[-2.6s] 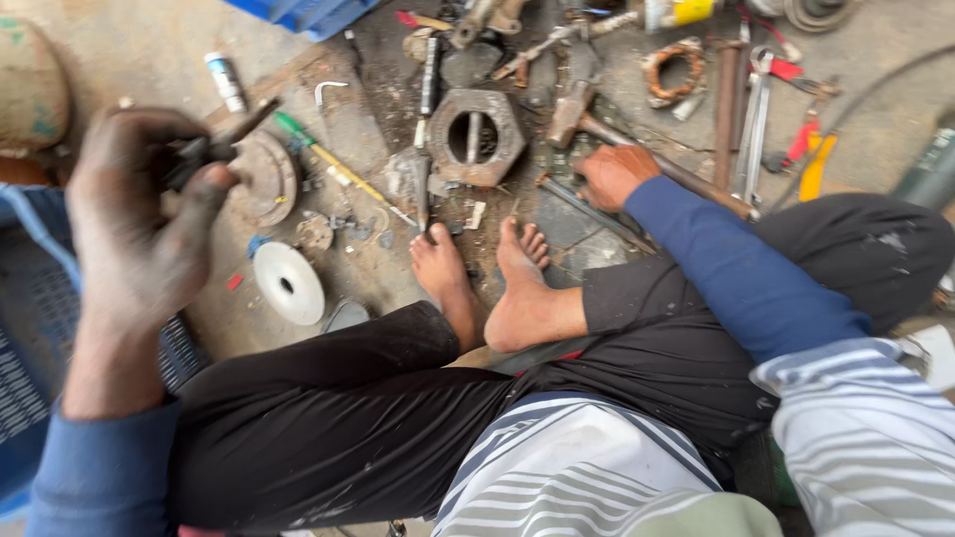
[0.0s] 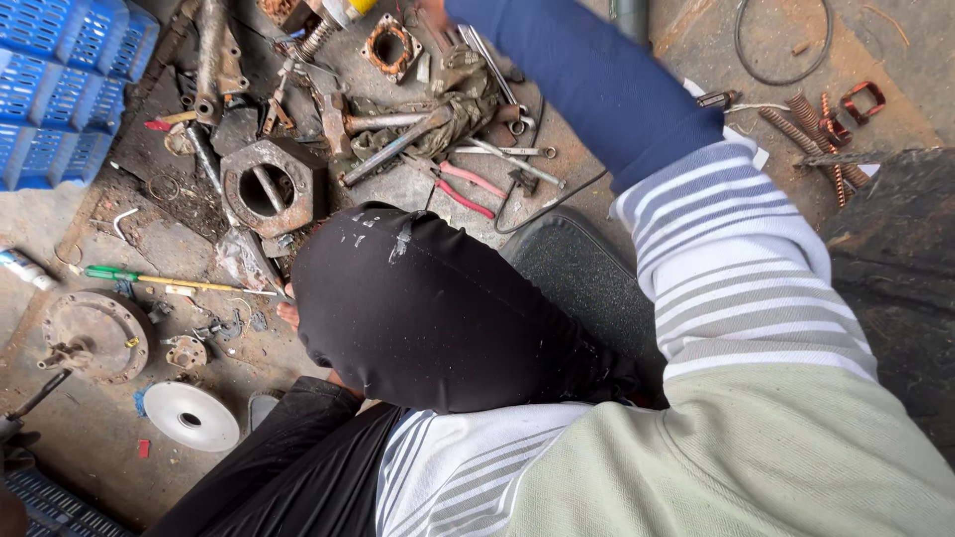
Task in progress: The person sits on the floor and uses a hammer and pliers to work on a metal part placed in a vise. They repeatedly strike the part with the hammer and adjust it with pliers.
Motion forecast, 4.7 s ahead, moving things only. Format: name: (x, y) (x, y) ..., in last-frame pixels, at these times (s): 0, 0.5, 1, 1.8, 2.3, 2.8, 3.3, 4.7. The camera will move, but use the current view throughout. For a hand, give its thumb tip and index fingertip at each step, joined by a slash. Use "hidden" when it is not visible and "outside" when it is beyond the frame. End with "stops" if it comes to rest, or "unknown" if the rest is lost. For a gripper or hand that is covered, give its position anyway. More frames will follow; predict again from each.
dark metal part with shaft: (15, 421) (14, 429) outside (108, 429) (138, 396) (167, 391) (146, 438) outside
red-handled pliers: (455, 182) (467, 160) (482, 133) (310, 338) (278, 339) (285, 319) (278, 334) (428, 455)
left hand: (10, 448)/(26, 447) (22, 442)/(36, 439) (15, 474)/outside (168, 421)/(62, 430) (202, 405)/(114, 409) (210, 387)/(132, 393) (176, 436)/(98, 398) outside
right hand: (429, 44)/(425, 29) (453, 188)/(458, 174) (486, 133)/(530, 128) (329, 348)/(334, 326) (300, 358)/(303, 315) (304, 341)/(314, 304) (297, 338)/(303, 311) (463, 388)/(404, 409)

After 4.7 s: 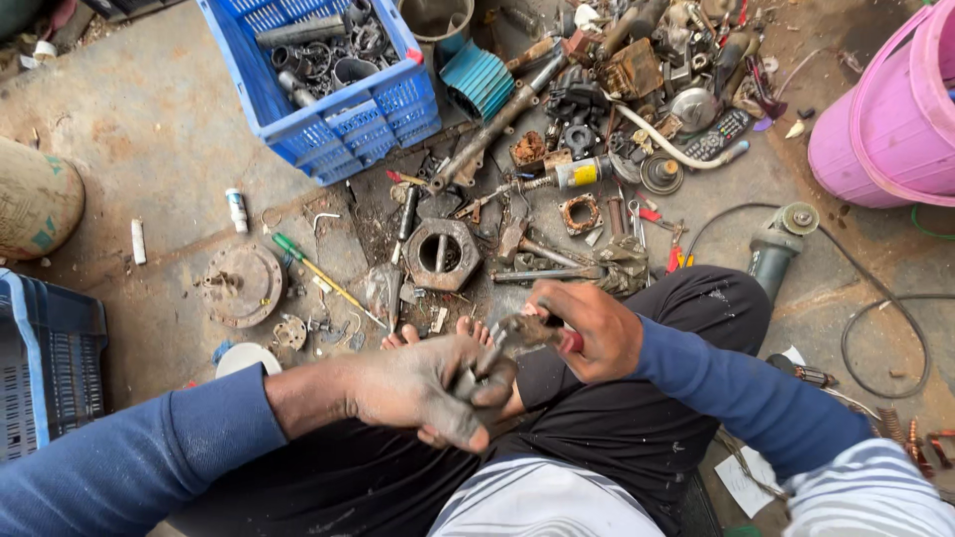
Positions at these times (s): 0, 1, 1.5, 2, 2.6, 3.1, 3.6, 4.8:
dark metal part with shaft: (477, 373) (460, 270) (453, 217) (414, 227) (417, 240) stops
red-handled pliers: (540, 333) (513, 294) (489, 288) (520, 269) (514, 279) (515, 281) (516, 281) (602, 250)
left hand: (484, 439)/(469, 399) (474, 299)/(460, 256) (467, 226)/(452, 201) (422, 232)/(409, 214) (415, 250)/(417, 227) (412, 246)/(419, 229) (419, 252)/(414, 228) (343, 282)/(335, 275)
right hand: (564, 331)/(532, 307) (510, 312)/(513, 283) (484, 302)/(470, 303) (506, 272)/(501, 273) (497, 274)/(494, 278) (497, 273)/(495, 277) (496, 275)/(495, 278) (551, 256)/(560, 224)

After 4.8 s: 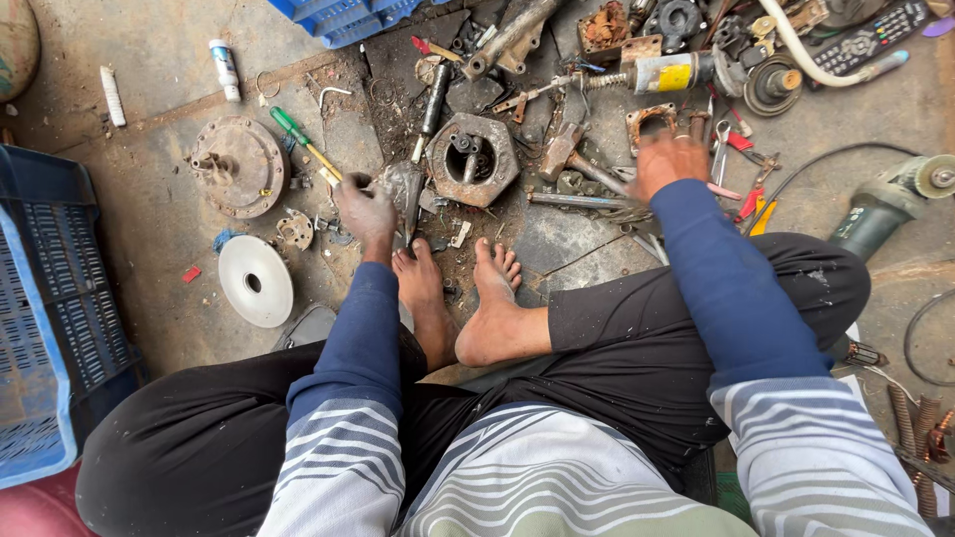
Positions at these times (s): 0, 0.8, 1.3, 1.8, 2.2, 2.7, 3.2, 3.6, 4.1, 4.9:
ball-peen hammer: (615, 183) (615, 183) (607, 189) (604, 194) (606, 202) (603, 217) (602, 212) (597, 200) (601, 188) (614, 191)
left hand: (377, 191)/(368, 181) (457, 197)/(448, 184) (498, 206)/(488, 173) (478, 130)/(464, 111) (479, 47)/(491, 38) (484, 45)/(493, 42) (490, 9)/outside (451, 113)/(445, 108) (456, 143)/(458, 132) (462, 150)/(462, 137)
right hand: (629, 192)/(650, 150) (553, 210)/(553, 182) (557, 213)/(558, 183) (618, 199)/(616, 195) (622, 224)/(626, 206) (627, 228)/(635, 207) (623, 225)/(631, 202) (611, 217)/(621, 201) (617, 206)/(622, 193) (618, 192)/(641, 189)

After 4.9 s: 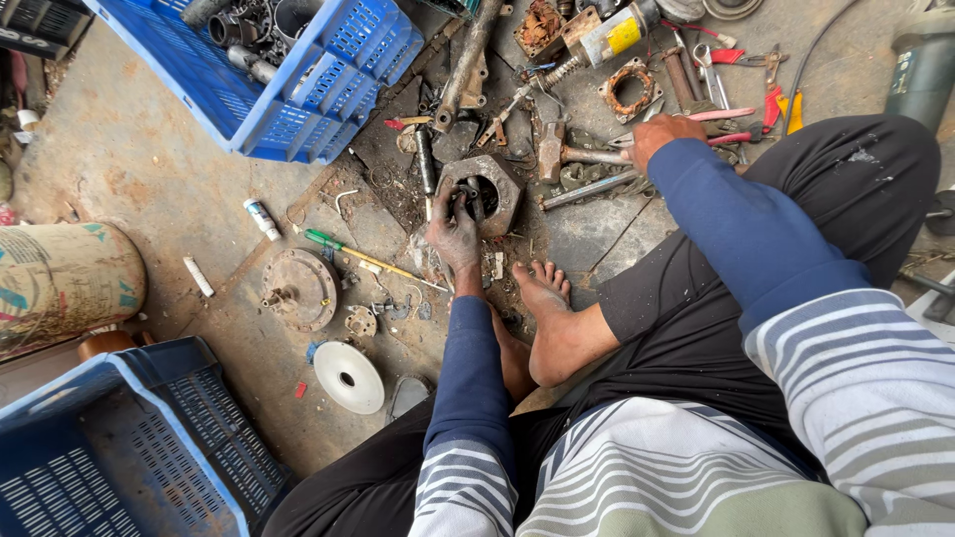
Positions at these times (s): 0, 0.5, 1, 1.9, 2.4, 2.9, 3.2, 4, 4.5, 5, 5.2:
ball-peen hammer: (627, 157) (615, 159) (614, 156) (598, 133) (590, 152) (540, 194) (538, 182) (539, 185) (538, 184) (561, 166) (564, 167)
right hand: (623, 166)/(646, 151) (616, 166)/(614, 151) (616, 168)/(618, 149) (575, 141)/(594, 118) (557, 158)/(574, 142) (510, 206)/(524, 191) (499, 198)/(502, 171) (497, 200)/(496, 171) (500, 196)/(498, 169) (514, 170)/(521, 146) (517, 170)/(526, 147)

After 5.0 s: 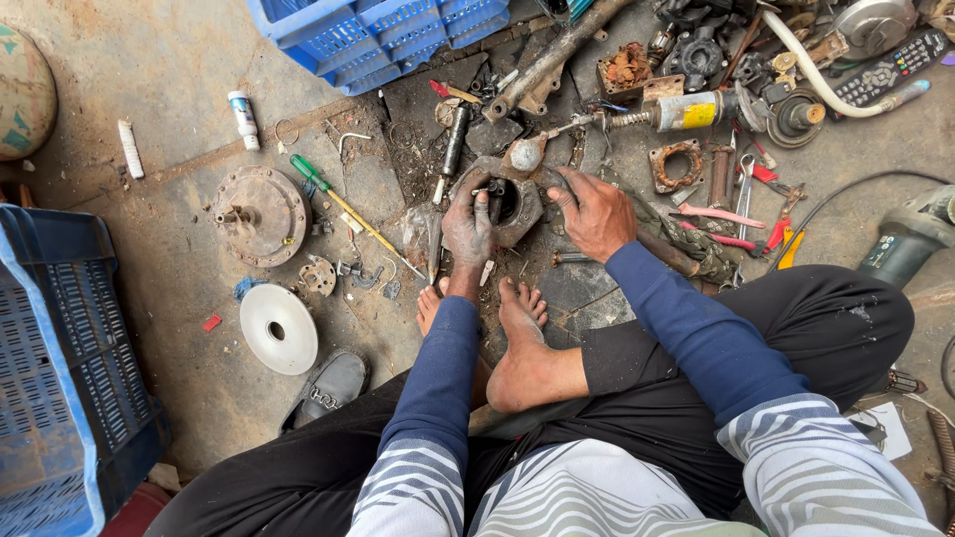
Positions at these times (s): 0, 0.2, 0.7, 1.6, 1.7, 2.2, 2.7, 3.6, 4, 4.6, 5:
ball-peen hammer: (592, 206) (595, 208) (593, 217) (568, 214) (572, 213) (565, 215) (571, 218) (585, 195) (590, 206) (591, 212) (583, 216)
left hand: (482, 189)/(483, 175) (483, 188)/(485, 174) (487, 200)/(488, 177) (490, 209)/(489, 181) (487, 210)/(487, 180) (488, 204)/(487, 178) (486, 206)/(487, 177) (469, 183)/(470, 167) (474, 188)/(469, 177) (480, 194)/(477, 182) (484, 197)/(482, 183)
right hand: (550, 191)/(560, 171) (552, 193)/(564, 174) (546, 199)/(555, 177) (524, 209)/(526, 173) (527, 208)/(530, 174) (528, 214)/(531, 177) (532, 214)/(532, 180) (555, 190)/(562, 167) (555, 195)/(563, 174) (557, 200)/(566, 179) (550, 206)/(559, 184)

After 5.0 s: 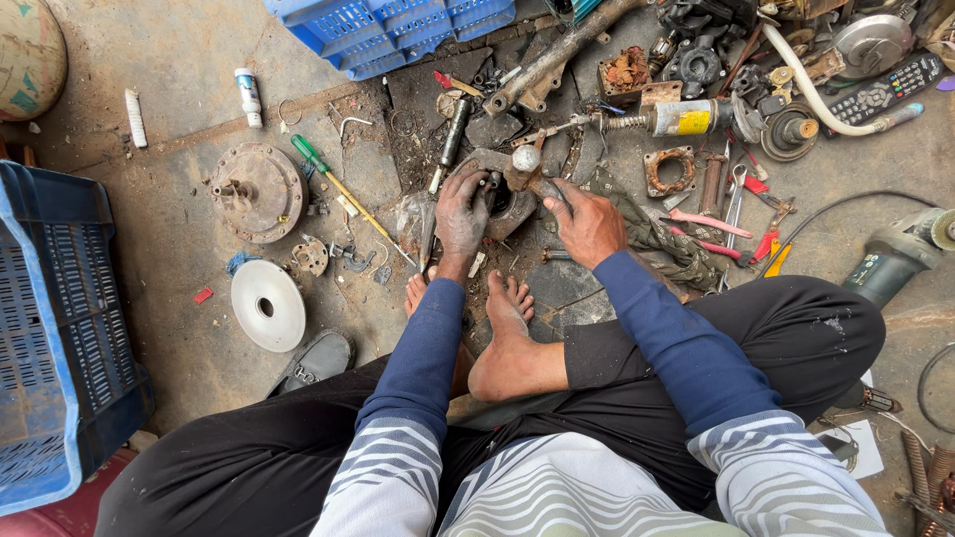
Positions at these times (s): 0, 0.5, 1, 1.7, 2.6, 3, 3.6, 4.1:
dark metal part with shaft: (491, 183) hidden hidden (495, 173) (456, 167) (532, 222) (523, 234) (531, 222)
ball-peen hammer: (579, 213) (557, 220) (552, 208) (581, 190) (638, 231) (654, 296) stops
left hand: (484, 187)/(483, 173) (480, 192)/(480, 169) (483, 189)/(483, 171) (479, 174)/(479, 159) (465, 161)/(468, 157) (532, 202)/(521, 200) (517, 204)/(520, 219) (543, 218)/(539, 223)
right hand: (548, 201)/(559, 181) (516, 207)/(518, 171) (519, 202)/(517, 163) (555, 179)/(561, 150) (596, 206)/(608, 179) (562, 240)/(566, 219) (535, 265)/(543, 262) (557, 247)/(546, 255)

